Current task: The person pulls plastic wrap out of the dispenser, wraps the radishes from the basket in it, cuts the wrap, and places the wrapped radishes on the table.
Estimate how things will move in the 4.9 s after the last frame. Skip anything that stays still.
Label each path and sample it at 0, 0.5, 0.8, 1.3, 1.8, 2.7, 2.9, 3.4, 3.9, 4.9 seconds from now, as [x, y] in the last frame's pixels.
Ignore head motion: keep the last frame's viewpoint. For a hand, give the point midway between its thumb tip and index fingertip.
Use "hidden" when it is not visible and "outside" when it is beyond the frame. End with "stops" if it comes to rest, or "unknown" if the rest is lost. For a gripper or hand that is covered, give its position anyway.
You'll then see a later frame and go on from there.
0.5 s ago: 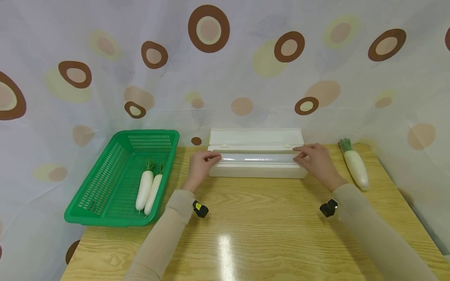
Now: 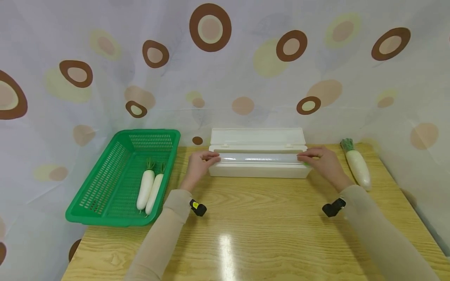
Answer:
clear plastic wrap sheet: [259, 160] [258, 158] [259, 153] [260, 147] [260, 143] [261, 136] [261, 136] [262, 137] [262, 147] [264, 203]
left hand: [226, 156] [224, 152] [223, 146] [220, 136] [217, 128] [209, 118] [208, 118] [203, 117] [199, 135] [212, 242]
right hand: [301, 157] [303, 152] [304, 146] [307, 135] [313, 126] [326, 114] [330, 113] [338, 112] [347, 136] [334, 246]

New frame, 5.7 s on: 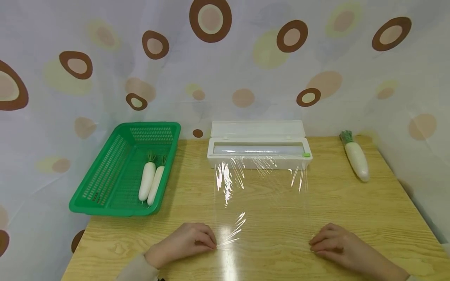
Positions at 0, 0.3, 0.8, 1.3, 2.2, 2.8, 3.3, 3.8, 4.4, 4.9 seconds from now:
thick white radish with green top: [147, 180] [147, 180] [147, 180] [147, 180] [147, 180] [147, 180] [147, 181] [147, 181] [142, 166] [137, 149]
left hand: [220, 245] [220, 246] [221, 244] [222, 240] [209, 188] [156, 141] [156, 164] [158, 168] [152, 155] [144, 137]
right hand: [315, 248] [314, 246] [310, 237] [305, 232] [308, 234] stops

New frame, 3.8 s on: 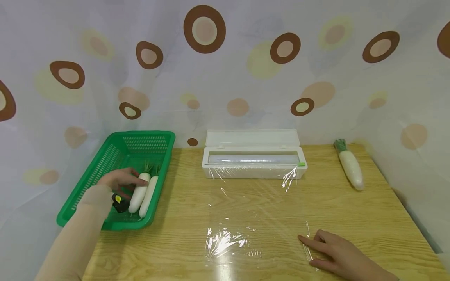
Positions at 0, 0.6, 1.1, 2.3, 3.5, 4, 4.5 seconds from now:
thick white radish with green top: [139, 191] [134, 175] [129, 159] [264, 225] stops
left hand: [152, 177] [146, 163] [137, 145] [270, 222] [263, 223] [246, 223] [221, 256]
right hand: [305, 245] [305, 245] [305, 244] [305, 245] [308, 242] [312, 260] [314, 261]

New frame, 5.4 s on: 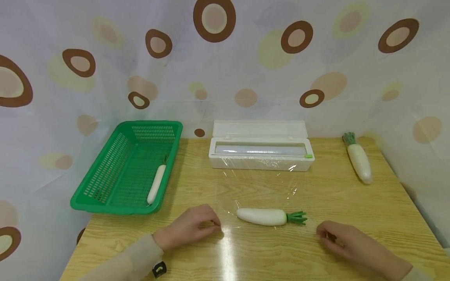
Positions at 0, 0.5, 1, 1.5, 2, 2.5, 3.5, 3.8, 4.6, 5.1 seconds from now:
clear plastic wrap sheet: [263, 195] [263, 193] [263, 192] [262, 190] [262, 191] [262, 191] [263, 188] [263, 186] [263, 185] [262, 182]
thick white radish with green top: [266, 217] [266, 217] [266, 215] [265, 212] [265, 214] [266, 215] [266, 209] [266, 207] [265, 202] [265, 197]
left hand: [225, 224] [226, 211] [226, 206] [225, 205] [226, 204] [249, 218] [259, 205] [257, 203] [254, 197] [252, 194]
right hand: [320, 236] [317, 222] [310, 209] [309, 206] [311, 203] [293, 215] [280, 208] [281, 204] [282, 199] [284, 194]

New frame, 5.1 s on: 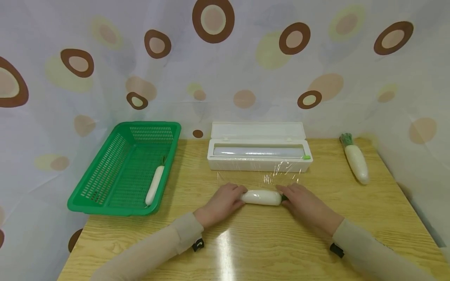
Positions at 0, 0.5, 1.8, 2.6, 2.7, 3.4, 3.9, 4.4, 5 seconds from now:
clear plastic wrap sheet: [261, 183] [262, 181] [263, 181] [277, 177] stops
thick white radish with green top: [264, 197] [263, 193] [265, 194] [274, 193] stops
left hand: [250, 194] [251, 189] [257, 187] [309, 157] [312, 157] [315, 158] [311, 157] stops
right hand: [282, 195] [282, 192] [308, 161] [306, 157] stops

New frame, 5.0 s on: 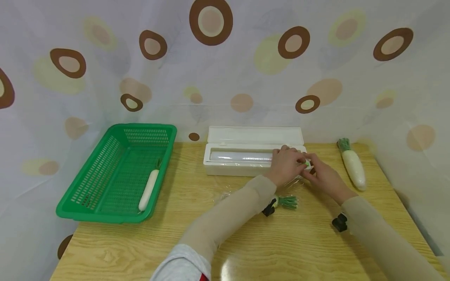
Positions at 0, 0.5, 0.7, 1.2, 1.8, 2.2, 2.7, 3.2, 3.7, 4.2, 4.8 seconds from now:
left hand: [308, 164] [305, 164] [307, 164] [306, 165] [299, 164] [297, 164] [298, 164] [304, 164] [300, 165] [297, 164] [294, 165]

